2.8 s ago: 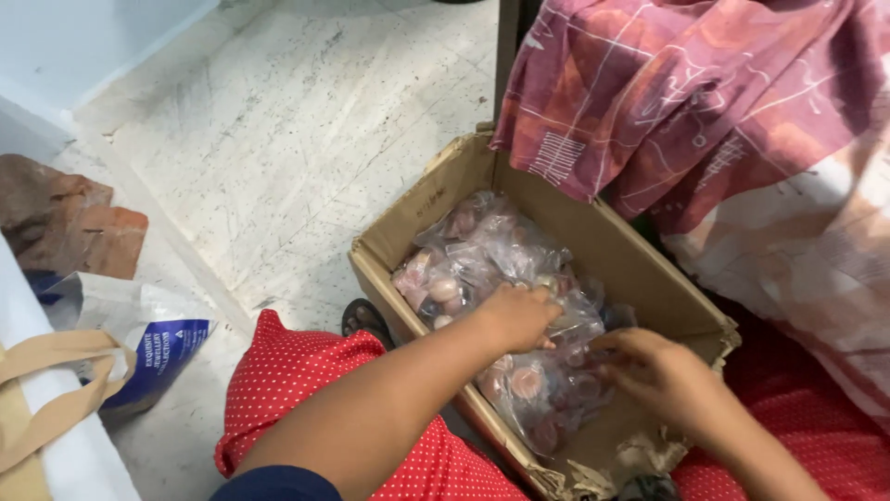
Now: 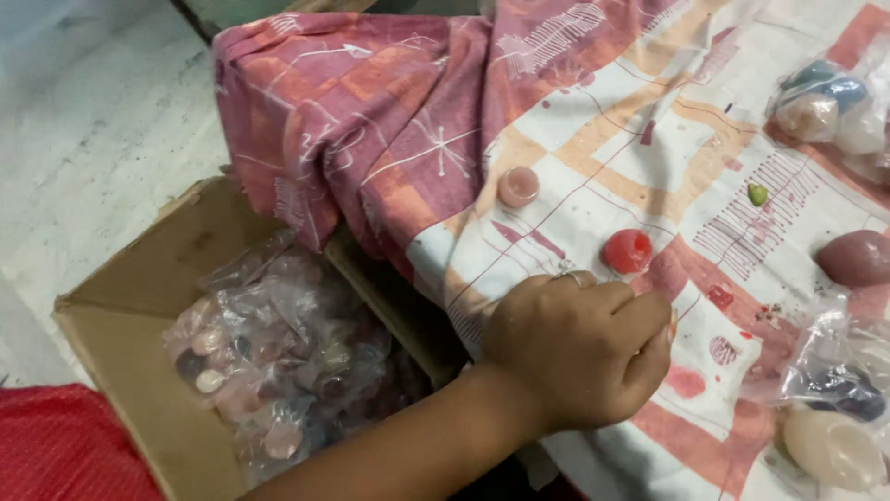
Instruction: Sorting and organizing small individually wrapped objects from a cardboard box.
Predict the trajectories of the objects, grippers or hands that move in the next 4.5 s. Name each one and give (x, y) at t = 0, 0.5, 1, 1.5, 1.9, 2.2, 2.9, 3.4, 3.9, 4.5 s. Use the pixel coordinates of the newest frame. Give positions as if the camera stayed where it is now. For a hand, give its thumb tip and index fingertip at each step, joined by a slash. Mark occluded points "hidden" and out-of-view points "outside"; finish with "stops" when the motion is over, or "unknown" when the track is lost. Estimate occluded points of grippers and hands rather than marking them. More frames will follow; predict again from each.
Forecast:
clear packet with blue and pink pieces: hidden hidden (390, 434) (371, 430) (404, 427) (419, 439) (443, 436) (417, 430) (492, 418) (501, 421)
clear packet with white, pink and dark pieces: hidden hidden (344, 460) (331, 466) (364, 459) (377, 480) (402, 479) (382, 473) (441, 438) (449, 445)
clear packet with cream round pieces: hidden hidden (299, 396) (293, 457) (325, 452) (337, 467) (359, 469) (341, 463) (404, 409) (412, 411)
clear packet with pink and white pieces: hidden hidden hidden (342, 396) (375, 393) (391, 395) (421, 398) (439, 387) (462, 373) (467, 373)
clear packet with pale pink and dark pieces: hidden hidden (346, 298) (332, 350) (329, 334) (349, 358) (307, 389) (336, 389) (290, 334) (386, 371)
left hand: (663, 329)/(634, 339) (645, 319)/(640, 309) (280, 290)/(368, 283) (287, 358)/(328, 322) (295, 313)/(313, 293) (304, 340)/(339, 314) (288, 415)/(299, 300) (316, 424)/(325, 398) (289, 332)/(282, 310) (383, 409)/(405, 370)

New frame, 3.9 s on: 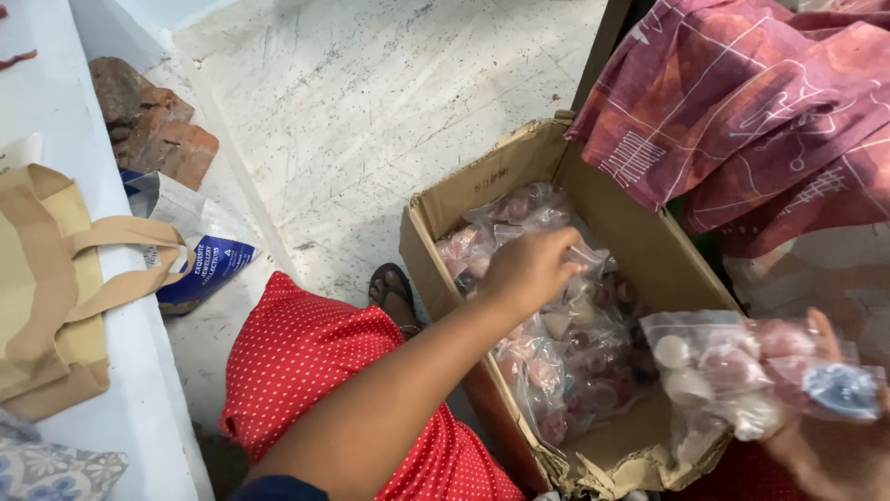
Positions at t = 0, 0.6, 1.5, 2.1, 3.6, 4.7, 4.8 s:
clear packet with blue and pink pieces: (823, 385) (824, 392) (738, 364) (724, 361) (713, 362) stops
clear packet with white, pink and dark pieces: (734, 397) (736, 405) (671, 395) (653, 394) (645, 396) stops
clear packet with cream round pieces: (680, 365) (683, 368) (632, 360) (595, 263) (586, 250) (532, 185) (532, 185)
clear packet with pink and white pieces: (779, 341) (773, 344) (690, 330) (668, 331) (659, 333) stops
clear packet with pale pink and dark pieces: (581, 271) (608, 332) hidden hidden hidden hidden hidden
left hand: (585, 269)/(574, 248) (602, 367)/(631, 335) (624, 367)/(626, 321) (602, 245)/(593, 235) (585, 219)/(584, 215) (563, 226)/(572, 228) (606, 275)/(599, 262)
right hand: (858, 384)/(785, 317) (880, 394)/(808, 330) (789, 362)/(714, 312) (772, 354)/(699, 299) (758, 356)/(692, 302) (768, 361)/(692, 305) (767, 362)/(692, 304)

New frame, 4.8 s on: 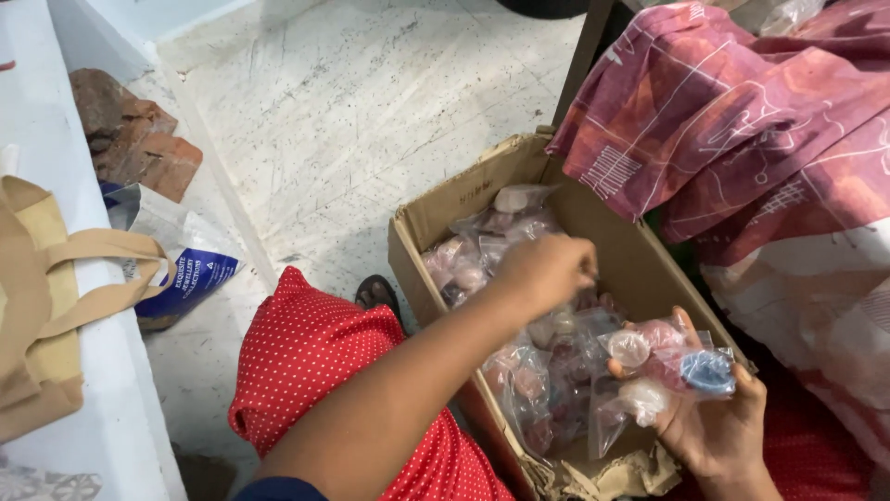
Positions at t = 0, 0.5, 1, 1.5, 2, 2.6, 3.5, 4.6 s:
clear packet with blue and pink pieces: (693, 370) (696, 361) (704, 355) (691, 363) stops
clear packet with white, pink and dark pieces: (629, 404) (637, 386) (621, 369) (599, 347) (588, 322) (586, 350) (588, 345) (487, 206)
clear packet with pink and white pieces: (642, 342) (662, 328) (672, 323) (656, 331) stops
left hand: (592, 283)/(585, 271) (642, 415)/(664, 358) (651, 347)/(647, 325) (609, 271)/(591, 286) (607, 301)/(563, 235) (556, 344)/(545, 336) (565, 347)/(572, 294) (526, 232)/(531, 237)

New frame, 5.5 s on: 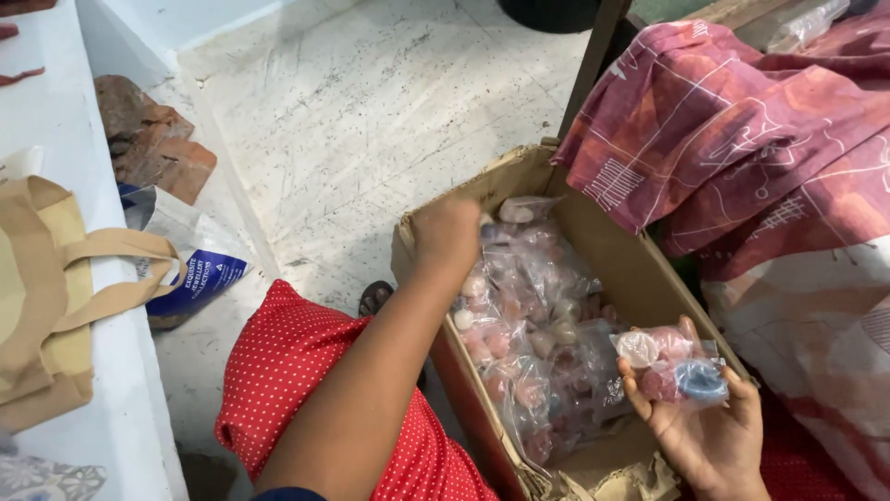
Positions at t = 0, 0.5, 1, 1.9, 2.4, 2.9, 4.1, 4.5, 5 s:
clear packet with blue and pink pieces: (684, 381) (675, 383) (647, 420) (649, 416) (647, 417) (645, 405) (588, 386) (589, 391) (578, 386)
clear packet with white, pink and dark pieces: (483, 232) (471, 247) stops
clear packet with pink and white pieces: (651, 345) (637, 344) (588, 368) (529, 325) (523, 337) (520, 304) (509, 301) stops
left hand: (470, 222)/(470, 228) (604, 327)/(591, 299) (600, 372)/(621, 327) (520, 282)/(518, 289) (525, 317)/(526, 309) (519, 278)/(521, 276) (589, 372)/(585, 367) (581, 406)/(587, 381) (574, 379)/(571, 375)
right hand: (728, 366)/(680, 320) (720, 369)/(671, 315) (675, 410)/(624, 339) (681, 406)/(615, 334) (674, 407)/(613, 339) (675, 392)/(614, 339) (571, 402)/(577, 363) (563, 407)/(586, 361) (556, 406)/(584, 357)

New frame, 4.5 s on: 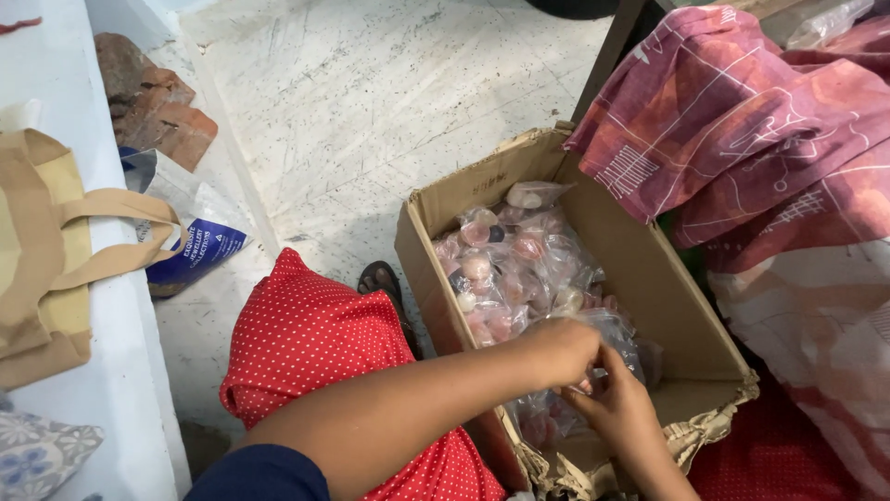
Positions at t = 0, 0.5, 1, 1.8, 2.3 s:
clear packet with blue and pink pieces: (592, 376) (582, 370) (569, 362) (570, 360) (525, 220)
left hand: (583, 390)/(590, 366) (579, 362)/(576, 360) (551, 357)/(553, 342) (560, 339)/(559, 336) (533, 240)/(530, 241)
right hand: (566, 390)/(591, 347) (559, 388)/(589, 342) (580, 371)/(580, 364) (591, 362)/(593, 347) (598, 362)/(605, 336)

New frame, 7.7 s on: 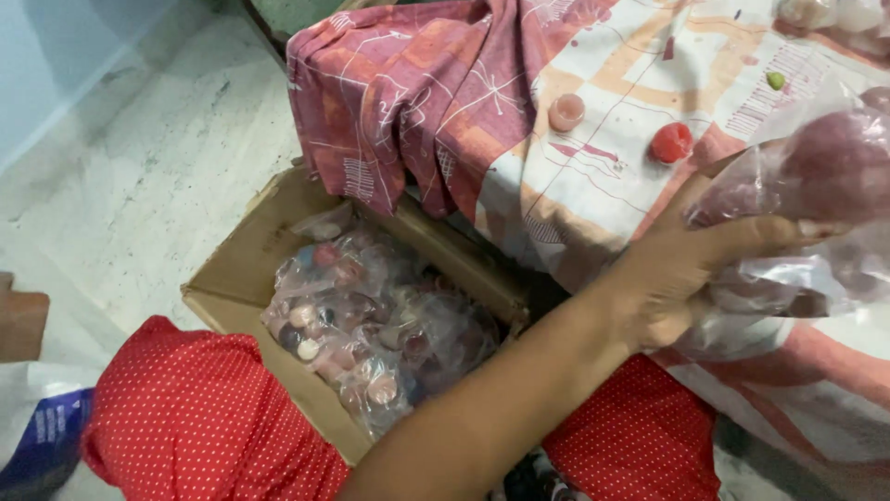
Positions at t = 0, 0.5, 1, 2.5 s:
bunch of bags with large mauve pieces: (807, 209) (314, 147) (110, 154) (142, 163)
clear packet with pink piece: hidden hidden (450, 298) (328, 291)
left hand: (791, 234)/(739, 171) (287, 172)/(324, 164) (80, 183)/(126, 156) (114, 172)/(143, 149)

